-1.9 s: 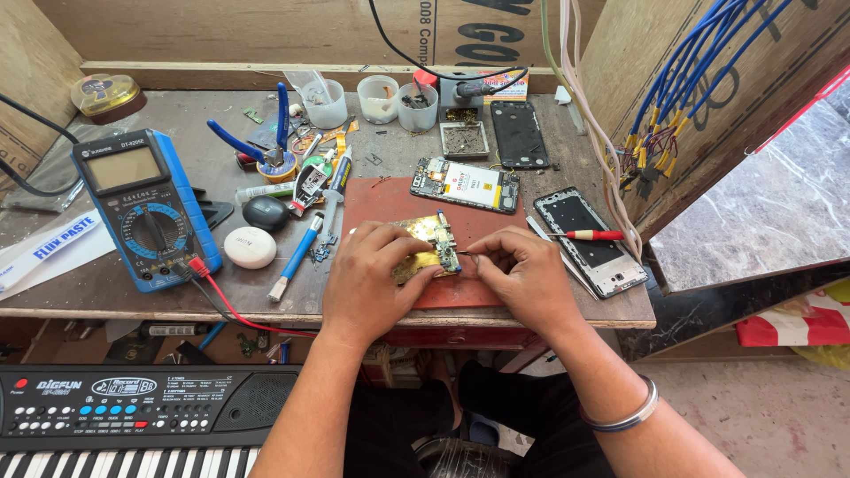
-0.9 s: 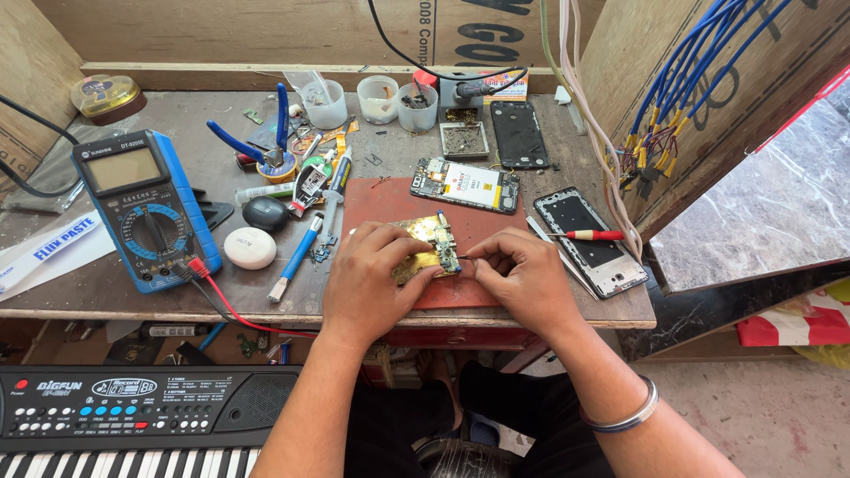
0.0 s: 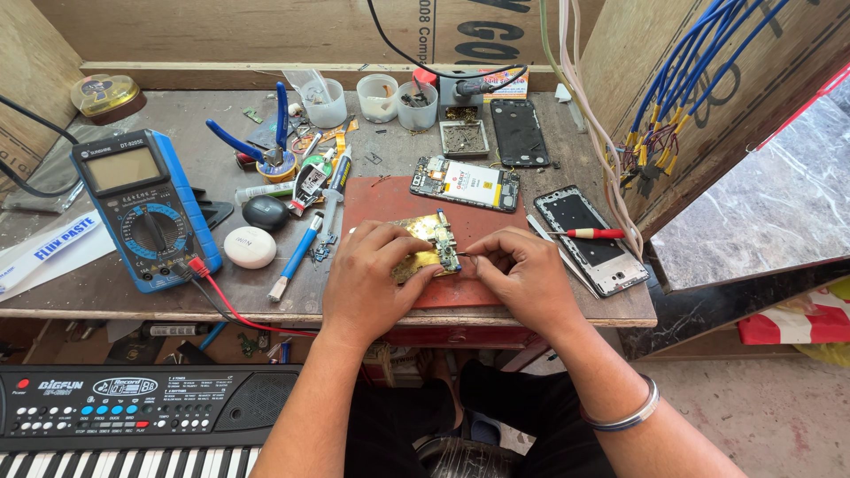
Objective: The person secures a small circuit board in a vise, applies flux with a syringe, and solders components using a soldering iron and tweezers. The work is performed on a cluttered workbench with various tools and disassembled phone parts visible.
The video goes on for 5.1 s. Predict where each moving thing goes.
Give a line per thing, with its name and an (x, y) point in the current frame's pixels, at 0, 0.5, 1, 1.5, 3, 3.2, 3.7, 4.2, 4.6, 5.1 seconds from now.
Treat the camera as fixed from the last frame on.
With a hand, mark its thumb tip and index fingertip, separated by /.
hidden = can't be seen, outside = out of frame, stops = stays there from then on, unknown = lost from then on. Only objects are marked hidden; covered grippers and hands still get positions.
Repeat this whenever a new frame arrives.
small thin metal blade: (465, 255) (464, 252) (475, 243) (461, 261) (473, 245) (471, 244) (471, 237) (461, 237) (453, 238) (456, 248)
left hand: (435, 270)/(423, 252) (435, 270)/(423, 252) (435, 269)/(423, 252) (437, 274)/(435, 258) (425, 255)/(414, 226) (421, 253)/(414, 232) (403, 232)/(406, 229) (415, 261)/(411, 258) (414, 249)/(411, 245) (420, 261)/(413, 254)
right hand: (478, 259)/(473, 251) (479, 257)/(475, 248) (487, 251)/(483, 240) (469, 268)/(469, 254) (499, 254)/(475, 243) (493, 260)/(473, 244) (483, 252)/(476, 239) (485, 254)/(474, 239) (472, 245)/(464, 233) (473, 254)/(462, 247)

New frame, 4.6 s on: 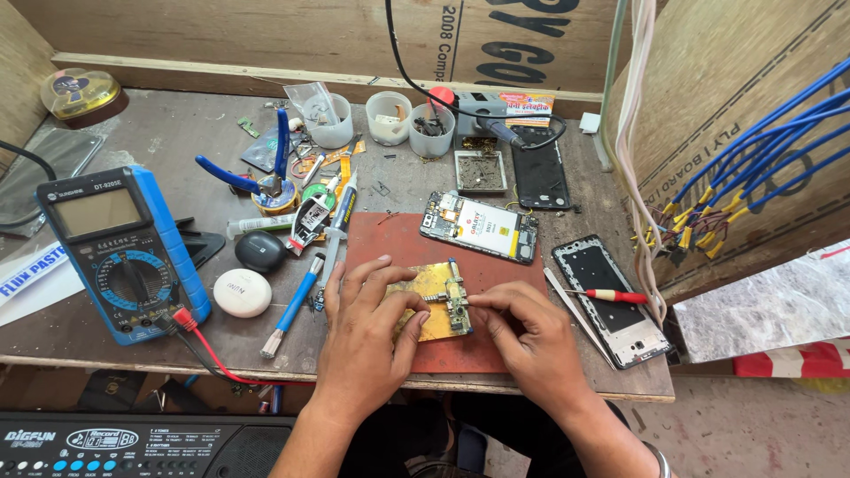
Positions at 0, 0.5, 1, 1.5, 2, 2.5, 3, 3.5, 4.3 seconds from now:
left hand: (422, 318)/(419, 312) (428, 333)/(421, 324) (436, 335)/(435, 316) (436, 336)/(440, 320) (435, 337)/(440, 321) (436, 336)/(440, 321) (435, 336)/(439, 320) (434, 337)/(439, 321) (430, 331)/(429, 311)
right hand: (485, 314)/(477, 300) (485, 322)/(474, 314) (483, 321)/(472, 313) (481, 323)/(471, 313) (480, 323)/(470, 313) (477, 323)/(467, 314) (477, 321)/(467, 312) (476, 323)/(466, 314) (482, 315)/(487, 302)

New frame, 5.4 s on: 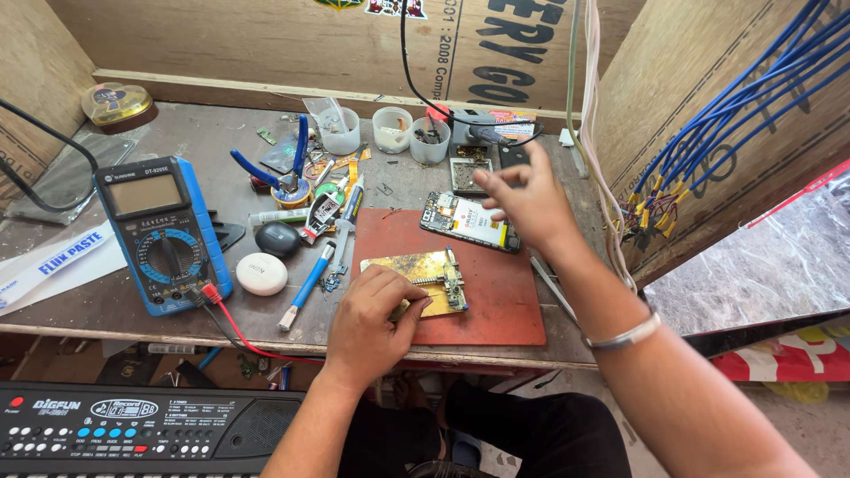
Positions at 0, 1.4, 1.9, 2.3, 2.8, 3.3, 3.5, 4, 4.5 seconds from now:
grey soldering iron: (489, 135) (548, 335) (552, 342) (554, 338) (555, 337) (557, 332) stops
left hand: (422, 301)/(417, 300) (430, 300)/(429, 293) (434, 298)/(432, 291) stops
right hand: (481, 174)/(520, 141) (503, 324)/(503, 296) (493, 315)/(500, 306) (489, 317)/(496, 311) (489, 315)/(495, 310) (492, 312)/(498, 309) stops

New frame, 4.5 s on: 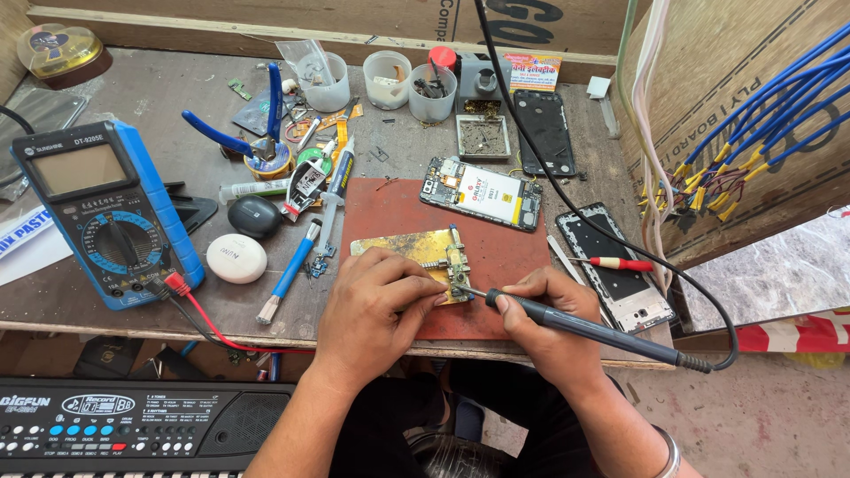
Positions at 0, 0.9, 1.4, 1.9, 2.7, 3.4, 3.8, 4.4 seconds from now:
grey soldering iron: (576, 327) (594, 314) (592, 321) (593, 324) (587, 316) (585, 321) (588, 341) (589, 354)
small thin metal blade: hidden hidden (426, 287) (415, 306) (415, 306) hidden hidden hidden
left hand: (438, 297)/(437, 291) (430, 305)/(425, 301) (417, 302)/(410, 292) (414, 296)/(416, 287) (290, 272)/(287, 251) (447, 317)/(456, 307) stops
right hand: (505, 302)/(510, 299) (531, 283)/(527, 277) (527, 282)/(523, 273) (525, 285)/(521, 276) (530, 282)/(526, 270) (526, 288)/(522, 275) (526, 304)/(525, 287) (521, 320)/(523, 309)

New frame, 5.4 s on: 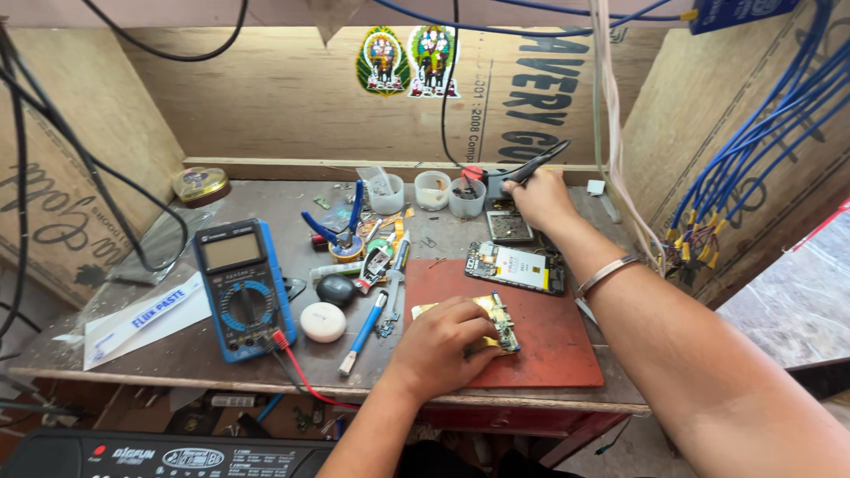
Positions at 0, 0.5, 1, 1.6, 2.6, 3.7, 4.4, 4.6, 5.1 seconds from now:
flux syringe: (396, 278) (396, 278) (400, 282) (568, 207) (602, 328) (604, 328) (600, 332) stops
left hand: (496, 353)/(490, 342) (498, 352)/(490, 339) (495, 351)/(487, 335) (490, 353)/(497, 338) (498, 354)/(498, 344) (471, 328)/(485, 309) (496, 351)/(498, 340) stops
right hand: (496, 177)/(505, 171) (410, 272)/(384, 262) (417, 289)/(390, 274) (545, 220)/(553, 180) (717, 320)/(633, 349) (706, 312)/(633, 349) (700, 314)/(626, 353) stops

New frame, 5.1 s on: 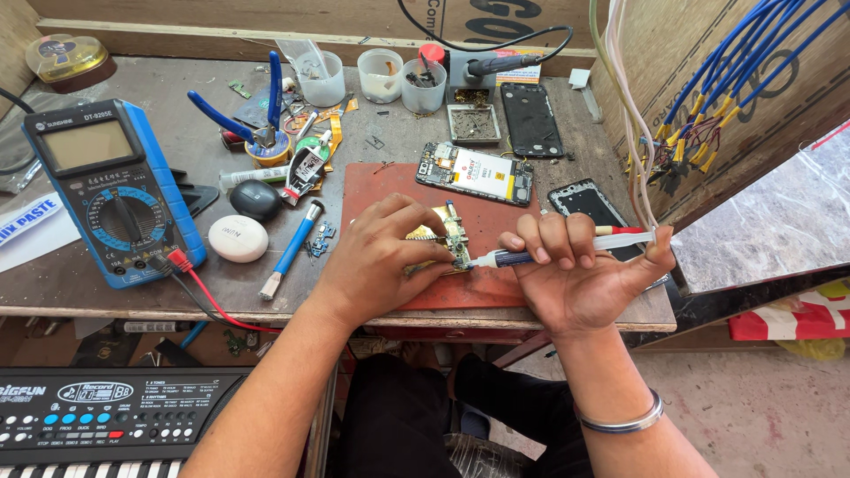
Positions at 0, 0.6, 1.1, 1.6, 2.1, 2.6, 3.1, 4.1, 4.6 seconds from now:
grey soldering iron: (497, 64) (497, 64) (497, 64) (497, 64) (497, 64) (497, 64) (516, 66) (561, 134) (700, 169)
flux syringe: (562, 248) (564, 248) (606, 204) (383, 152) (336, 181) (367, 166) stops
left hand: (442, 269)/(443, 260) (445, 268)/(442, 258) (415, 231)/(420, 225) (389, 206)/(390, 193) (416, 232)/(421, 225) (415, 226)/(413, 217) (421, 219)/(405, 225) (408, 216)/(407, 194) (569, 270)/(582, 268)
right hand: (681, 230)/(592, 274) (687, 229)/(598, 272) (663, 228)/(608, 230) (393, 147)/(372, 137) (355, 170)/(331, 161) (476, 80)/(483, 102) (485, 52)/(490, 55) (528, 132)/(532, 110) (660, 161)/(656, 128)

